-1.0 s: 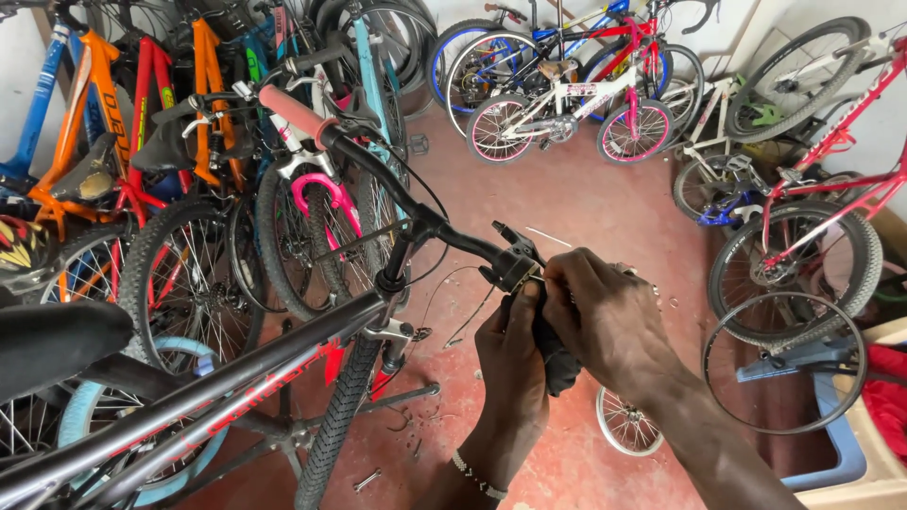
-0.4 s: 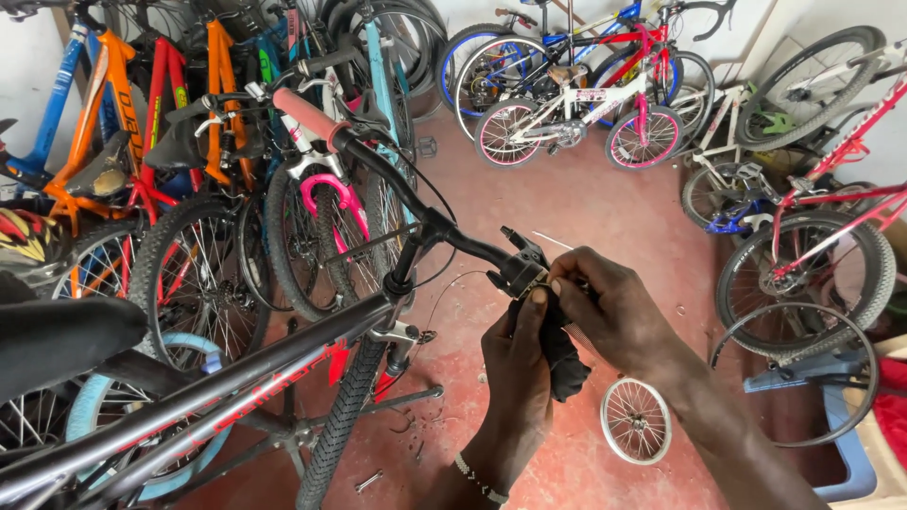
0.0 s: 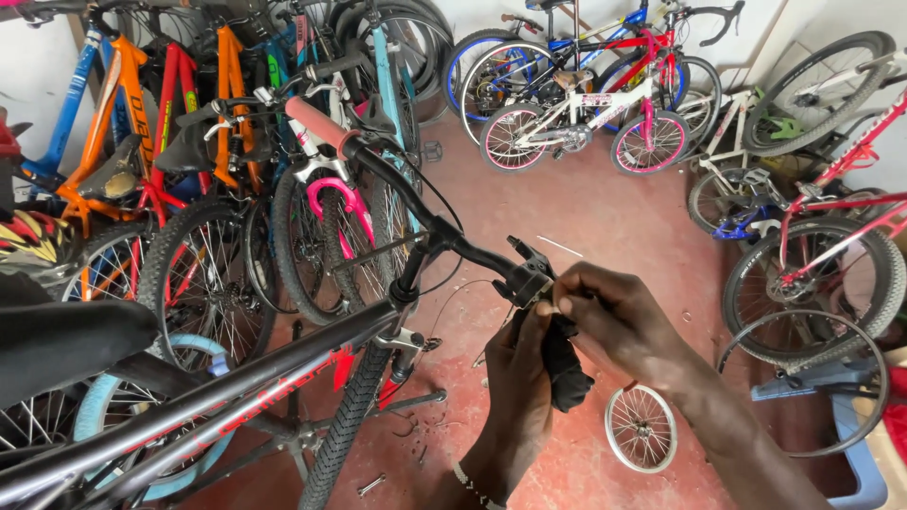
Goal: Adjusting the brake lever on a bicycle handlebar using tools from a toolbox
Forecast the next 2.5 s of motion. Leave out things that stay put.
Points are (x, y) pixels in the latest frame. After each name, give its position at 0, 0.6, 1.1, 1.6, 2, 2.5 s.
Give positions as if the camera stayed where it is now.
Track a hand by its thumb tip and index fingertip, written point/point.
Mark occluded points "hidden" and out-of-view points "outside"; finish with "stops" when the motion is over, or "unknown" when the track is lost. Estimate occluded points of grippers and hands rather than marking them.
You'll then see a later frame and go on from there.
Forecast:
black cloth rag: (567, 374) (562, 397) (565, 404) (558, 375) (503, 398) (447, 429)
thin metal pick tool: (547, 289) (544, 297) (549, 305) (645, 480) (603, 446) hidden
thin steel inner cable: hidden hidden hidden (565, 377) (566, 352) (583, 350)
left hand: (542, 305)/(562, 324) (538, 308)/(551, 345) (545, 322)/(567, 334) (538, 306)/(556, 333) (504, 339)/(515, 337) (452, 372)/(464, 365)
right hand: (562, 299)/(563, 314) (536, 299)/(552, 305) (552, 324)/(576, 331) (605, 467)/(614, 483) (573, 406)/(567, 438) (500, 389)/(498, 399)

